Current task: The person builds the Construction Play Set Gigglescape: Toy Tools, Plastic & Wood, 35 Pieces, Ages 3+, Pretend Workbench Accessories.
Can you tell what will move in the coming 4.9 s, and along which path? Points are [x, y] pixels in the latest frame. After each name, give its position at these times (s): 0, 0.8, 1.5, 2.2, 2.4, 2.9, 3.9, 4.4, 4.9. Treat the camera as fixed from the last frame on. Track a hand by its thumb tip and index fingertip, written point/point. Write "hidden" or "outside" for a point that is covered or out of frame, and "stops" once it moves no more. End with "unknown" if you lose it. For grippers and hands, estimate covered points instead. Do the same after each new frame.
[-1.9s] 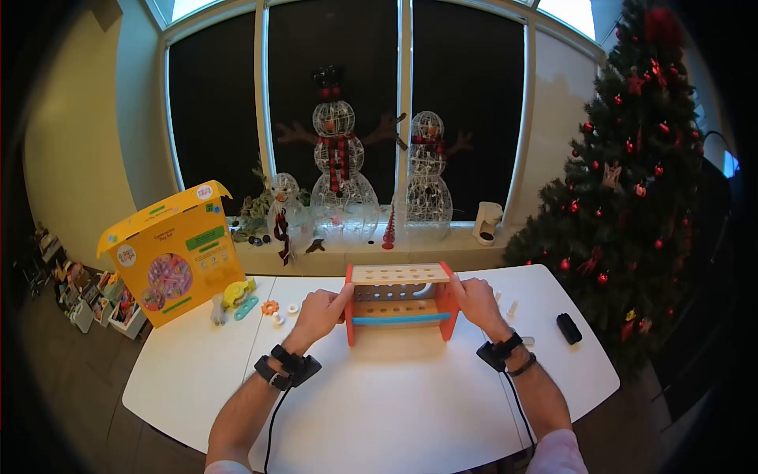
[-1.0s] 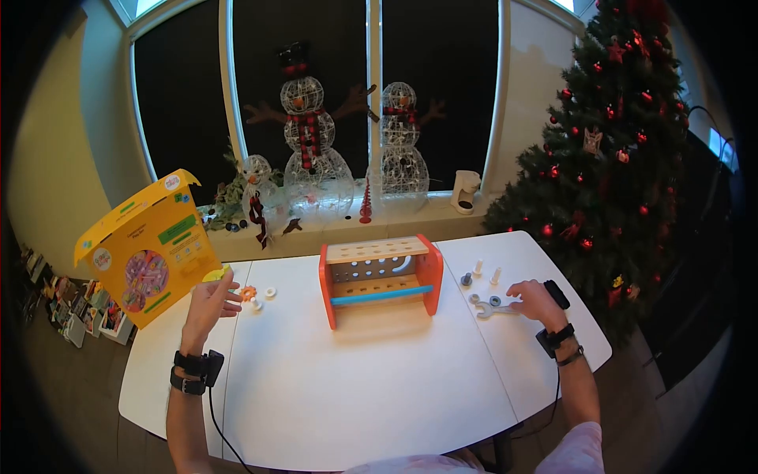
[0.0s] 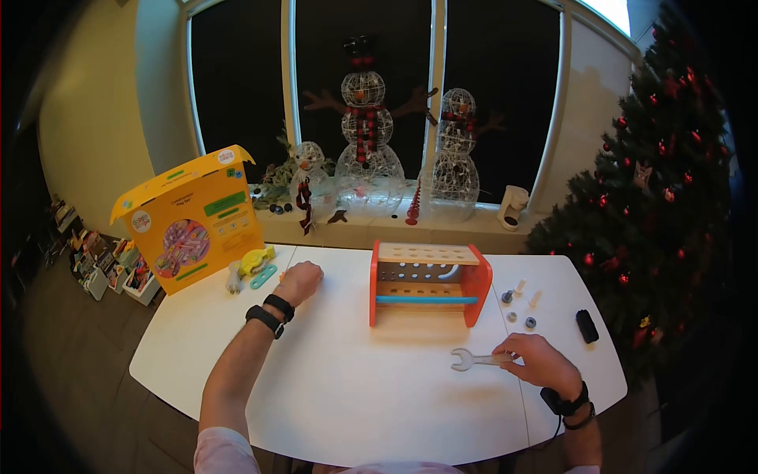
wooden toy workbench with red sides: [428, 283] [428, 283] [428, 283] [428, 283] [428, 283] [442, 281] stops
gray toy wrench: [481, 359] [416, 336] [419, 335] [401, 353] [403, 355] [414, 342] [401, 314] stops
white toy nut: [330, 297] [381, 336] [389, 331] [392, 323] [394, 328] [408, 318] hidden hidden hidden
white toy bolt: [295, 290] [295, 290] [295, 290] [295, 290] [295, 290] [295, 290] [306, 292] [357, 283] [366, 282]
left hand: [313, 282]/[318, 275] [366, 335]/[380, 314] [376, 320]/[382, 331] [362, 289]/[373, 302] [359, 294]/[365, 276] [384, 303]/[392, 276] [308, 285]/[304, 288] [357, 281]/[359, 275] [371, 271]/[366, 277]
right hand: [501, 363]/[498, 353] [443, 346]/[439, 326] [447, 347]/[437, 327] [416, 378]/[401, 370] [416, 376]/[403, 371] [421, 354]/[415, 354] [402, 315]/[398, 308] stops

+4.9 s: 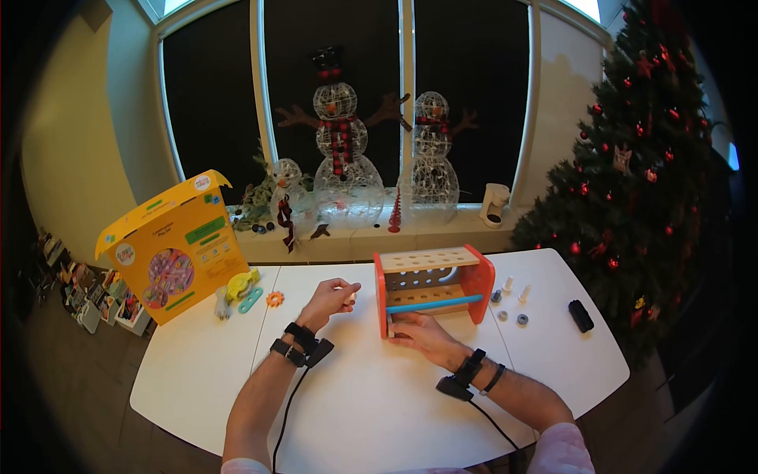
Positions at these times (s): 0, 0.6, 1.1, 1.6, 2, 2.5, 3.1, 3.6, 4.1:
left hand: [357, 285]/[352, 292] [370, 278]/[373, 290] [371, 271]/[380, 286] [369, 275]/[377, 283] [369, 288]/[371, 286] [362, 295]/[367, 296] [367, 286]/[371, 283] [365, 293]/[368, 288] [368, 289]/[371, 281]

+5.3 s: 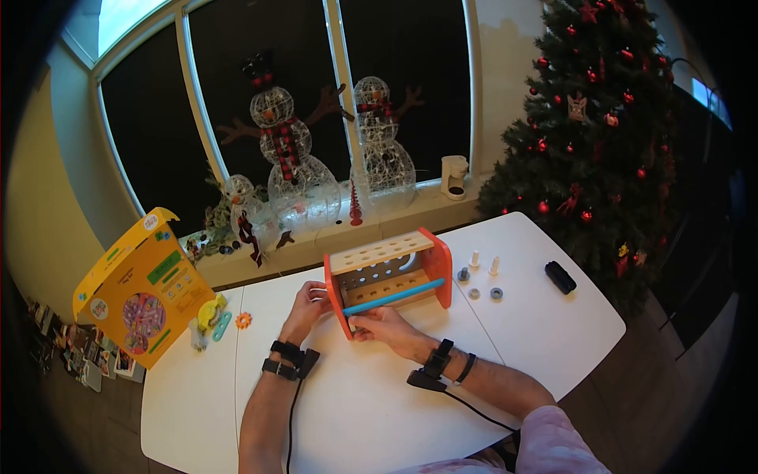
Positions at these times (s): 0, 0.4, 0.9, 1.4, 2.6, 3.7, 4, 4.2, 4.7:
wooden toy workbench with red sides: [386, 277] [386, 277] [376, 279] [330, 302] stops
gray toy wrench: [351, 320] [350, 320] [341, 327] [340, 350] [341, 327] [348, 330] [357, 337] [369, 335] [375, 342]
gray toy nut: [496, 294] [496, 294] [496, 294] [496, 294] [496, 294] [444, 295] [409, 318] [399, 324] [399, 333]
left hand: [329, 295]/[326, 284] [330, 292]/[320, 285] [323, 295]/[315, 286] [296, 285]/[290, 275] [341, 339]/[353, 331] [344, 346]/[340, 335] [347, 352]/[343, 343] [356, 352]/[353, 336] [359, 355]/[363, 332]
right hand: [351, 315]/[346, 316] [350, 317]/[345, 316] [344, 331]/[339, 326] [350, 359]/[344, 351] [385, 364]/[375, 362] [450, 303]/[441, 283] [418, 326]/[407, 302] [413, 332]/[400, 307] [416, 335]/[404, 312]

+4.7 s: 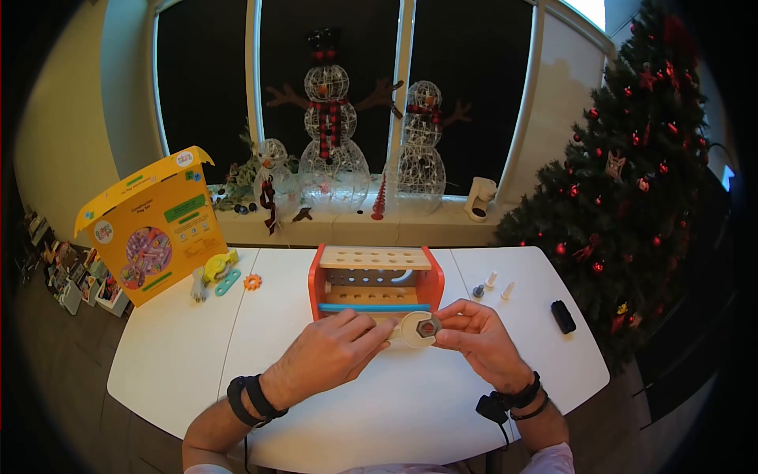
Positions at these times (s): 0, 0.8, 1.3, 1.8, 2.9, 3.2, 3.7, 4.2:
gray toy wrench: [398, 333] [404, 360] [392, 347] [388, 327] [394, 292] [393, 289] stops
gray toy nut: [426, 328] [408, 326] [390, 310] [386, 295] hidden hidden hidden hidden
gray toy bolt: [478, 292] [478, 292] [478, 292] [475, 292] [461, 219] [403, 233] [391, 248] [391, 249]
left hand: [378, 343]/[389, 321] [400, 362]/[419, 358] [389, 348]/[410, 349] [382, 322]/[403, 322] [389, 277]/[404, 282] [386, 274]/[402, 277] [385, 272]/[401, 276] [382, 269]/[400, 273]
right hand: [439, 334]/[431, 311] [432, 343]/[420, 314] [495, 275]/[489, 253] [482, 296]/[471, 290] [445, 227]/[452, 217] [397, 237]/[403, 226] [393, 246]/[395, 237] [392, 245]/[389, 240]

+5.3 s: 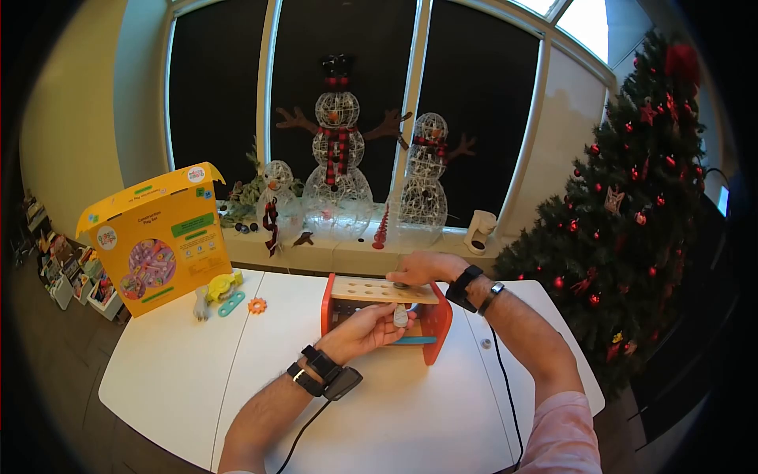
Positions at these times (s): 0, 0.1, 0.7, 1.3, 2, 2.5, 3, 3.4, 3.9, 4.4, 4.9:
wooden toy workbench with red sides: [385, 313] [385, 313] [385, 313] [385, 313] [385, 313] [385, 313] [385, 313] [385, 313] [386, 319] [395, 337] [397, 329]
gray toy wrench: [400, 315] [397, 315] [388, 315] [390, 315] [410, 342] [486, 363] [511, 347] [521, 352] stops
gray toy bolt: [400, 283] [400, 284] [401, 286] [400, 286] [401, 285] [401, 285] [401, 285] [401, 285] [403, 286] [419, 332] [419, 353]
left hand: [392, 300]/[409, 305] [391, 301]/[408, 305] [392, 300]/[408, 304] [393, 301]/[407, 304] [405, 327]/[420, 332] [432, 339]/[451, 320] [335, 292]/[334, 275] [310, 277]/[314, 287] [326, 295]/[335, 306] [333, 370]/[334, 332] [343, 363]/[334, 341]
right hand: [388, 274]/[405, 277] [388, 275]/[406, 278] [390, 276]/[407, 283] [391, 282]/[408, 286] [410, 298]/[427, 301] [441, 367]/[427, 340] [507, 356]/[516, 356] [481, 336]/[497, 336] [451, 297]/[432, 317] [455, 367]/[446, 339] [445, 369]/[444, 332]

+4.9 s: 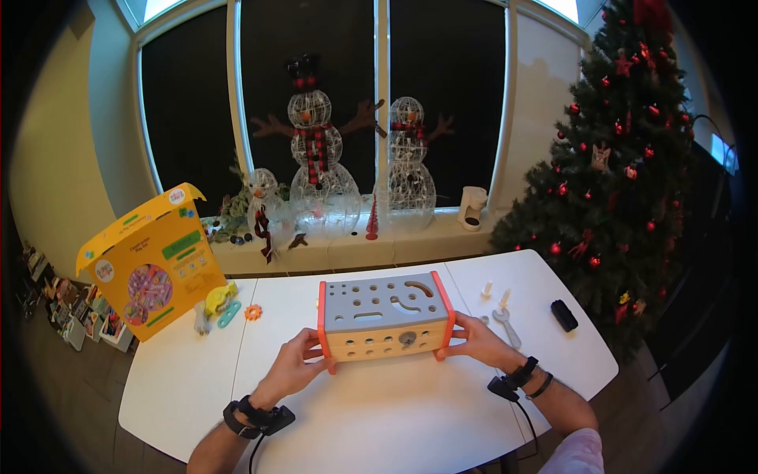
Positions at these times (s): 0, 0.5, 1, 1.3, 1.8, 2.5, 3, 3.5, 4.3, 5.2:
orange toy gear: [252, 313] [252, 313] [253, 313] [256, 315] [256, 328] [301, 326] [352, 347] [369, 342] stops
white toy bolt: [503, 299] [503, 299] [503, 299] [503, 299] [503, 299] [496, 284] [464, 324] [406, 366] [373, 355] [369, 346]
left hand: [335, 357]/[325, 336] [331, 360]/[325, 332] [259, 321]/[256, 306] [257, 322]/[259, 311] [259, 334]/[254, 321] [297, 329]/[296, 312] [348, 348]/[346, 339] [365, 348]/[359, 338] [360, 339]/[364, 327] [350, 336]/[351, 311]
right hand: [438, 353]/[435, 315] [439, 352]/[433, 315] [447, 352]/[438, 324] [450, 355]/[441, 329] [511, 293]/[516, 278] [497, 284]/[490, 283] [467, 323]/[466, 312] [407, 375]/[394, 362] [371, 364]/[365, 353] [367, 351]/[372, 315]

